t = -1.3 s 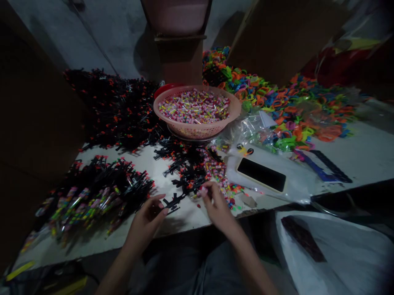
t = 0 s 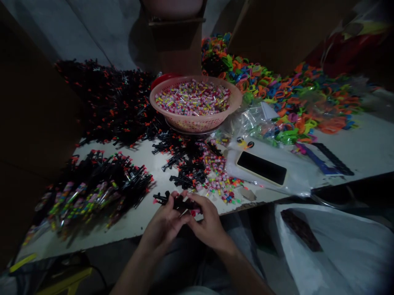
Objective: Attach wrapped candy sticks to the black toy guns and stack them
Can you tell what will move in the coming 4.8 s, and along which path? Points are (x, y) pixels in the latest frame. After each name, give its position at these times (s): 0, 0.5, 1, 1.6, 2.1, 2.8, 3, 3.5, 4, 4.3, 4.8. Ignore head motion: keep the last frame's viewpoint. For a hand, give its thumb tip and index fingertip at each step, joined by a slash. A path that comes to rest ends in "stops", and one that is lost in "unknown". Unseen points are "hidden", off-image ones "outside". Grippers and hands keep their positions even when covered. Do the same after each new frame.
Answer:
black toy gun: (175, 202) (166, 200) (163, 199) (164, 200) (168, 197) hidden hidden hidden hidden hidden hidden
wrapped candy stick: (194, 212) (196, 203) (194, 205) (193, 208) (192, 210) hidden hidden hidden hidden hidden hidden
black toy gun: hidden hidden hidden hidden hidden hidden (180, 178) (175, 188) (170, 192) (170, 194) (172, 196)
wrapped candy stick: hidden hidden hidden hidden hidden hidden (222, 189) (195, 199) (196, 204) (192, 205) (192, 208)
left hand: (176, 195)/(179, 189) (182, 204)/(168, 183) (181, 202)/(168, 185) (183, 205)/(174, 196) (183, 201)/(176, 194) (166, 186)/(171, 172) (175, 187)/(183, 174) (187, 199)/(181, 194) (188, 199)/(176, 194) (188, 199)/(180, 195) (191, 199)/(187, 201)
right hand: (185, 216)/(188, 196) (198, 205)/(195, 202) (194, 208)/(193, 206) (192, 210)/(190, 209) (187, 210)/(189, 209) (211, 191)/(214, 191) (217, 189)/(219, 189) (194, 202)/(192, 199) (195, 208)/(193, 206) (194, 208)/(190, 207) (192, 210)/(190, 211)

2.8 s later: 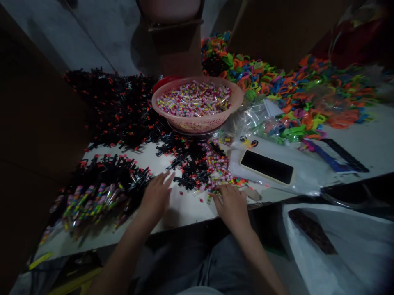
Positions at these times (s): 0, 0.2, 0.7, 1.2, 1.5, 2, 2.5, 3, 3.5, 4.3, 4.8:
black toy gun: hidden (184, 179) (178, 189) (173, 193) (173, 195) (175, 197) hidden hidden hidden hidden hidden
wrapped candy stick: hidden (225, 189) (198, 200) (199, 205) (196, 206) (196, 209) hidden hidden hidden hidden hidden
left hand: (169, 187)/(175, 173) (178, 188)/(186, 175) (190, 200)/(184, 195) (190, 200)/(179, 195) (191, 200)/(183, 196) (194, 200)/(190, 202) (109, 173)/(97, 168) (192, 185)/(191, 177) unknown
right hand: (214, 192)/(217, 191) (220, 189)/(222, 190) (197, 203)/(195, 199) (198, 209)/(196, 207) (197, 208)/(194, 208) (195, 211)/(194, 212) (204, 199)/(207, 198) (199, 204)/(194, 201) (205, 200)/(200, 195) (207, 198)/(203, 194) (205, 205)/(203, 201)

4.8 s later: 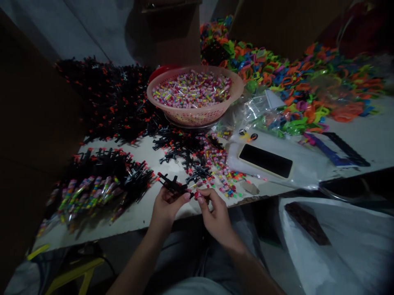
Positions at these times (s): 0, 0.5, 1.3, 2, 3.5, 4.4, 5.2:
black toy gun: (174, 186) (174, 187) (121, 167) hidden hidden hidden hidden
wrapped candy stick: (201, 197) (196, 200) (115, 180) hidden hidden hidden hidden
black toy gun: hidden hidden hidden hidden (176, 183) (169, 188) hidden
wrapped candy stick: hidden hidden hidden (200, 189) (199, 195) (190, 201) hidden
left hand: (190, 194)/(179, 186) (189, 194)/(180, 187) (128, 174)/(122, 168) (159, 177)/(157, 165) (189, 194)/(184, 185) (184, 192)/(182, 190) (193, 182)/(194, 173)
right hand: (200, 199)/(198, 195) (195, 202)/(192, 200) (190, 195)/(192, 187) (200, 191)/(195, 185) (200, 197)/(196, 193) (188, 201)/(189, 200) (211, 190)/(203, 179)

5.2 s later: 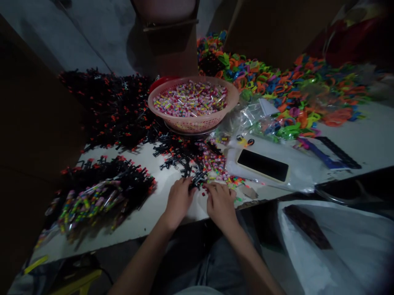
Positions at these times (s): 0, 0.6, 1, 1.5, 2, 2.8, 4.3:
black toy gun: (193, 182) (172, 195) (173, 199) (175, 199) hidden hidden hidden
wrapped candy stick: (206, 192) (199, 202) (201, 203) (197, 206) hidden hidden hidden
black toy gun: hidden hidden hidden hidden hidden (187, 173) (146, 198)
wrapped candy stick: hidden hidden hidden hidden hidden (218, 186) (180, 199)
left hand: (194, 188)/(194, 178) (191, 199)/(185, 195) (193, 204)/(186, 201) (193, 202)/(188, 201) (131, 180)/(129, 187) (179, 176)/(191, 168) (156, 201)/(154, 192)
right hand: (211, 195)/(204, 185) (197, 202)/(194, 199) (201, 205)/(199, 205) (194, 209)/(194, 206) (207, 194)/(207, 187) (219, 194)/(213, 184) (179, 197)/(178, 194)

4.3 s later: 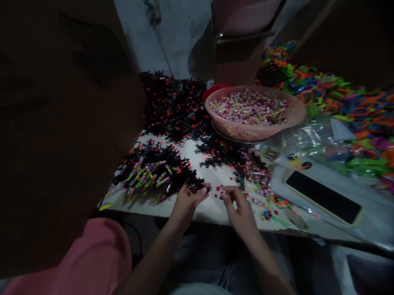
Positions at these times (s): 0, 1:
black toy gun: (197, 184) (164, 209)
wrapped candy stick: (225, 195) (186, 217)
left hand: (208, 189)/(202, 181) (179, 214)/(181, 208)
right hand: (225, 193)/(223, 190) (189, 225)/(185, 227)

